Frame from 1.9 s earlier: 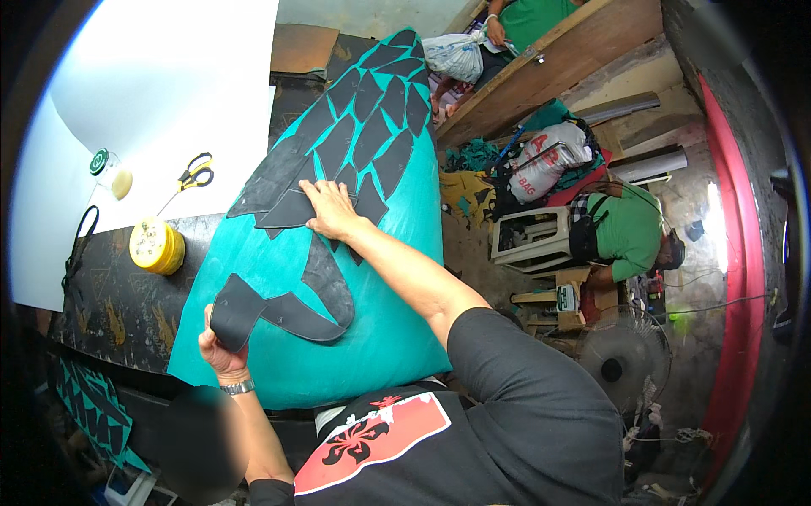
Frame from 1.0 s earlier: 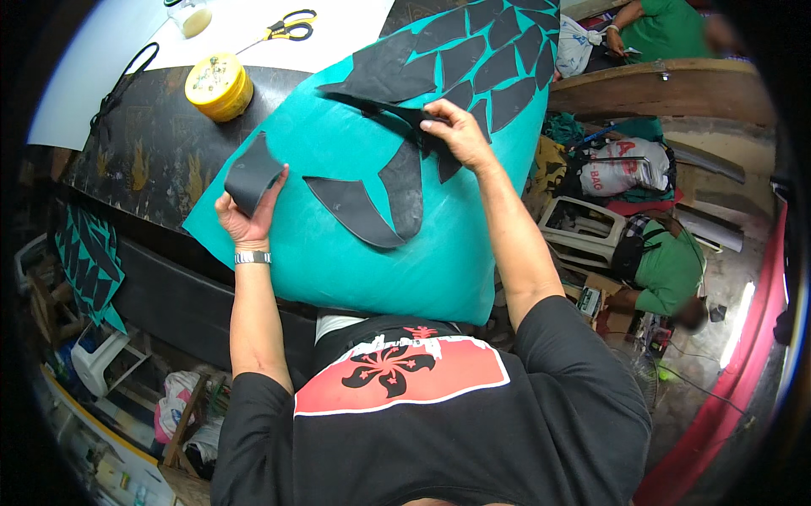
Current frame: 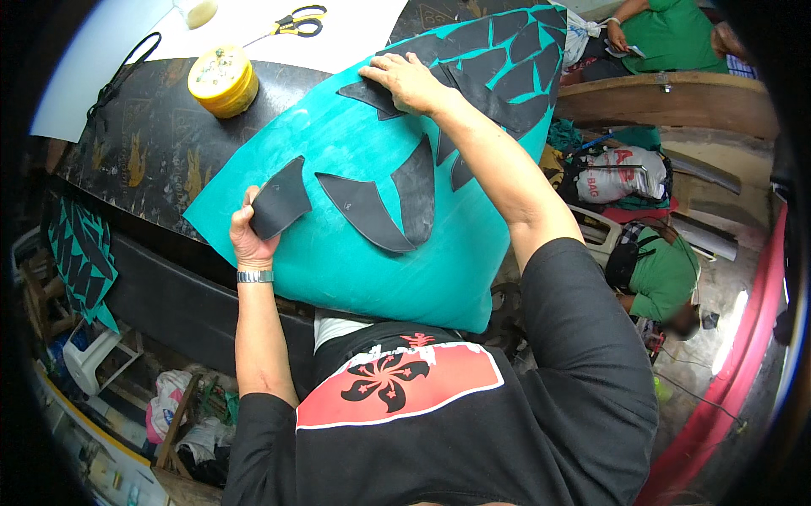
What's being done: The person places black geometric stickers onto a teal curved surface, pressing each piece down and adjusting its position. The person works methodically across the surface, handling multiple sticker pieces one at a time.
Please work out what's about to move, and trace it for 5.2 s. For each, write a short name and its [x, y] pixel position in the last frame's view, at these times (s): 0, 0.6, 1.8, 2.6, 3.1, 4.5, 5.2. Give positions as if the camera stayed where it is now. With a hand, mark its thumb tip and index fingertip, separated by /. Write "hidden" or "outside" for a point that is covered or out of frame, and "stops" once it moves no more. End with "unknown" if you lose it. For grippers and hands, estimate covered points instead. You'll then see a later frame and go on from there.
curved black sticker piece: [280, 199] [266, 216] [322, 133] [321, 110] [323, 107] [328, 120] [328, 120]
leaf-shaped black sticker piece: [380, 86] [418, 77] [468, 114] stops
left hand: [248, 206]/[252, 205] [225, 228]/[231, 229] [279, 127]/[288, 123] [303, 120]/[286, 110] [302, 120]/[281, 110] [273, 156]/[279, 126] [310, 163]/[304, 132]
right hand: [395, 90]/[361, 71] [428, 81]/[412, 60] [390, 79]/[353, 108] [359, 88]/[386, 56] [359, 87]/[389, 54] [290, 180]/[285, 140] [383, 236]/[381, 193]

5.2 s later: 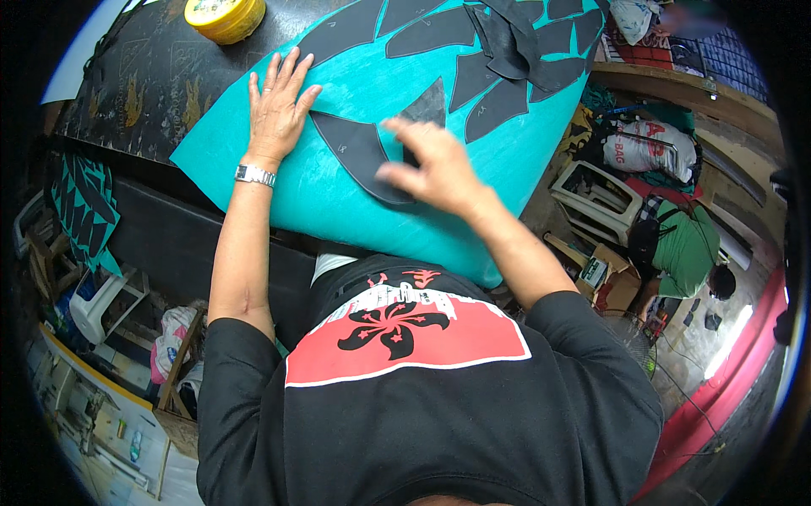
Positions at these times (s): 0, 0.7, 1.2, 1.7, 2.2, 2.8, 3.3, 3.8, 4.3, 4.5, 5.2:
yellow plastic jar: [226, 15] [226, 15] [226, 15] [226, 15] [226, 15] [226, 15] [217, 9] outside [565, 10] stops
curved pointed black sticker piece: [355, 154] [357, 134] [364, 145] [347, 176] [421, 179] [260, 107] [250, 106] [240, 111] [244, 111] [243, 110] [237, 110]
scuffed black sticker piece: [426, 111] [426, 111] [426, 111] [426, 111] [426, 111] [426, 111] [347, 134] [360, 119] [363, 119] [361, 119] [354, 116]
left hand: [318, 88]/[313, 57] [371, 165]/[364, 173] [303, 107]/[298, 96] unknown
right hand: [394, 169]/[394, 121] [383, 174]/[384, 162] [346, 115]/[336, 88] [320, 136]/[321, 128] [458, 131]/[450, 126] [274, 103]/[264, 75] [211, 41]/outside outside outside [362, 60]/[360, 25] [381, 21]/[374, 6]

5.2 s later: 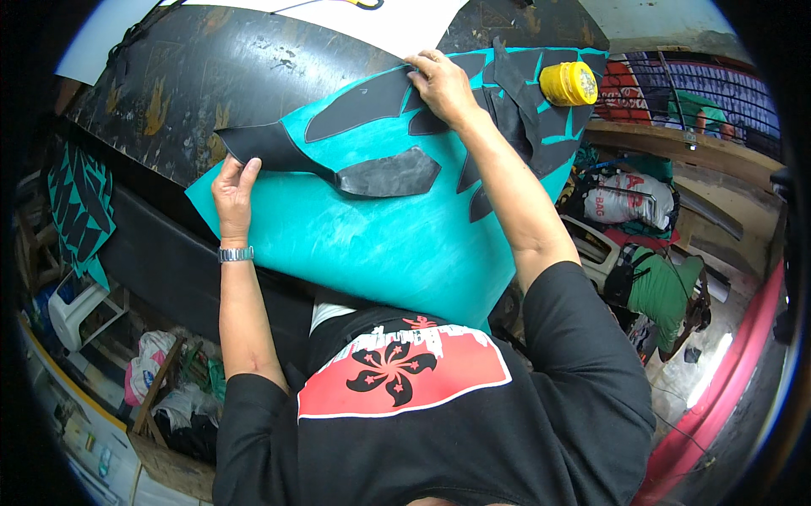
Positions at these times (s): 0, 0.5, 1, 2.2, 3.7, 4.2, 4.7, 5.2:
curved pointed black sticker piece: [269, 147] [268, 156] [217, 156] [216, 35] stops
scuffed black sticker piece: [389, 175] [385, 191] [406, 175] [520, 162] [363, 150] [355, 151] [347, 152] [358, 153]
left hand: [255, 161]/[257, 149] [251, 171]/[256, 149] [182, 172]/[191, 154] [420, 188]/[422, 133] [331, 155]/[315, 124] [323, 152]/[305, 124] [326, 164]/[316, 123] [317, 179]/[309, 157]
right hand: [408, 79]/[402, 63] [366, 146]/[376, 89] [363, 186]/[351, 164] [535, 160]/[540, 152] [405, 126]/[415, 107] [379, 142]/[389, 118] [346, 169]/[356, 131] [378, 154]/[391, 112]

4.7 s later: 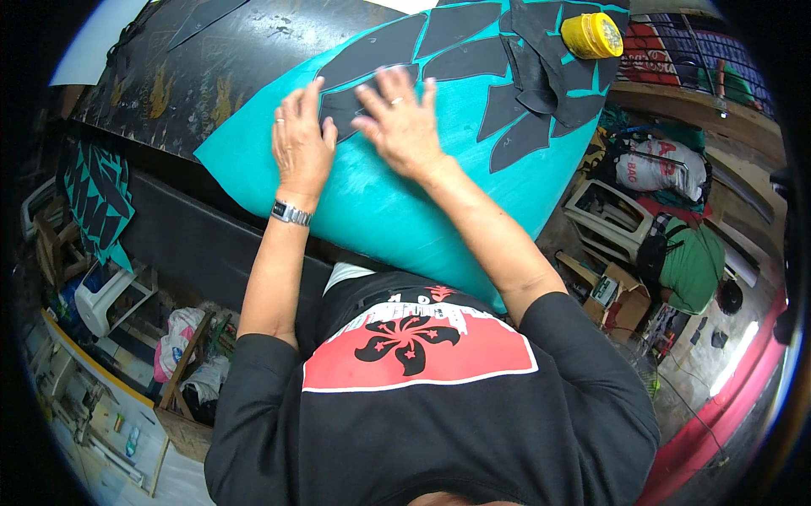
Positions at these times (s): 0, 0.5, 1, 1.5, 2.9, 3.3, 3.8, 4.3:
curved pointed black sticker piece: [207, 18] [207, 18] [221, 9] [228, 49] [452, 127] [451, 120] [450, 116] [447, 115]
left hand: [335, 124]/[321, 84] [324, 139]/[316, 119] [200, 27]/[184, 20] [240, 69]/[243, 60] [420, 142]/[413, 131] [429, 130]/[420, 126] [419, 118]/[408, 96] [415, 120]/[403, 92]
right hand: [356, 128]/[364, 88] [389, 110]/[400, 67] [325, 182]/[316, 161] [379, 180]/[364, 149] [462, 108]/[467, 106] [464, 105]/[477, 91] [467, 108]/[494, 92] [465, 105]/[494, 86]

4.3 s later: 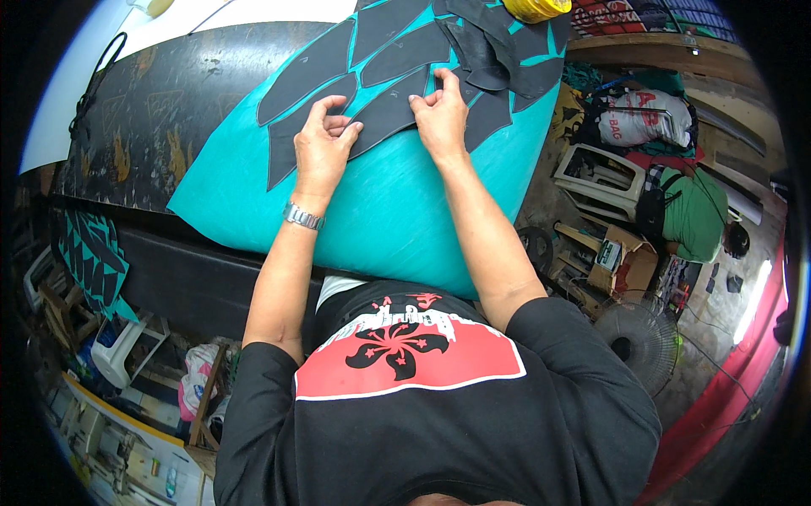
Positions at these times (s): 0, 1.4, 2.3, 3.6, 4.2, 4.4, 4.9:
curved pointed black sticker piece: [387, 114] [366, 127] [380, 114] [382, 155] [389, 111] stops
left hand: [360, 126]/[343, 101] [320, 158]/[318, 135] [360, 103]/[368, 77] [328, 159]/[323, 150] [349, 133]/[329, 103] [352, 137]/[333, 109] [351, 137]/[332, 111]
right hand: [411, 98]/[437, 71] [381, 122]/[354, 102] [422, 63]/[430, 59] [437, 133]/[444, 125] [429, 78]/[455, 47] [426, 79]/[452, 46] [429, 85]/[448, 51]

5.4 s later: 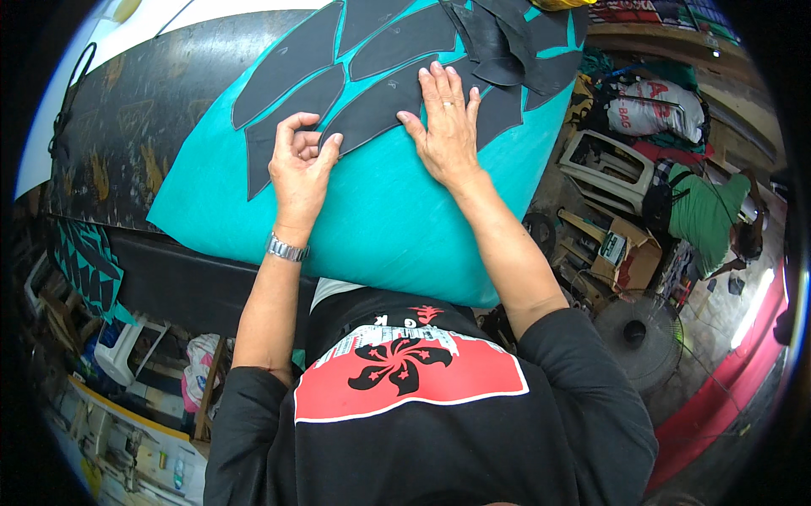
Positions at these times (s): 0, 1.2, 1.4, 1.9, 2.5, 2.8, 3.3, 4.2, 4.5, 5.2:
leaf-shaped black sticker piece: [489, 49] [489, 49] [494, 45] [542, 68] [512, 138] [514, 130] [491, 89] [496, 74] stops
elongated black sticker piece: hidden [467, 30] [467, 30] [467, 30] [495, 62] [502, 62] [359, 34] [325, 61] [370, 45] [394, 89]
left hand: [339, 137]/[316, 116] [372, 169]/[361, 121] [426, 131]/[422, 98] [465, 82]/[478, 47] [458, 77]/[457, 46] [459, 53]/[456, 44] [320, 44]/[309, 24] [317, 102]/[318, 75] [361, 85]/[362, 46] [209, 78]/[255, 53]
right hand: [398, 116]/[423, 71] [392, 115]/[416, 59] [504, 67]/[531, 51] [558, 78]/[555, 74] [522, 144]/[529, 116] [514, 142]/[522, 112] [504, 89]/[541, 57] [363, 55]/[342, 52] [387, 49]/[382, 41] [490, 80]/[511, 77]

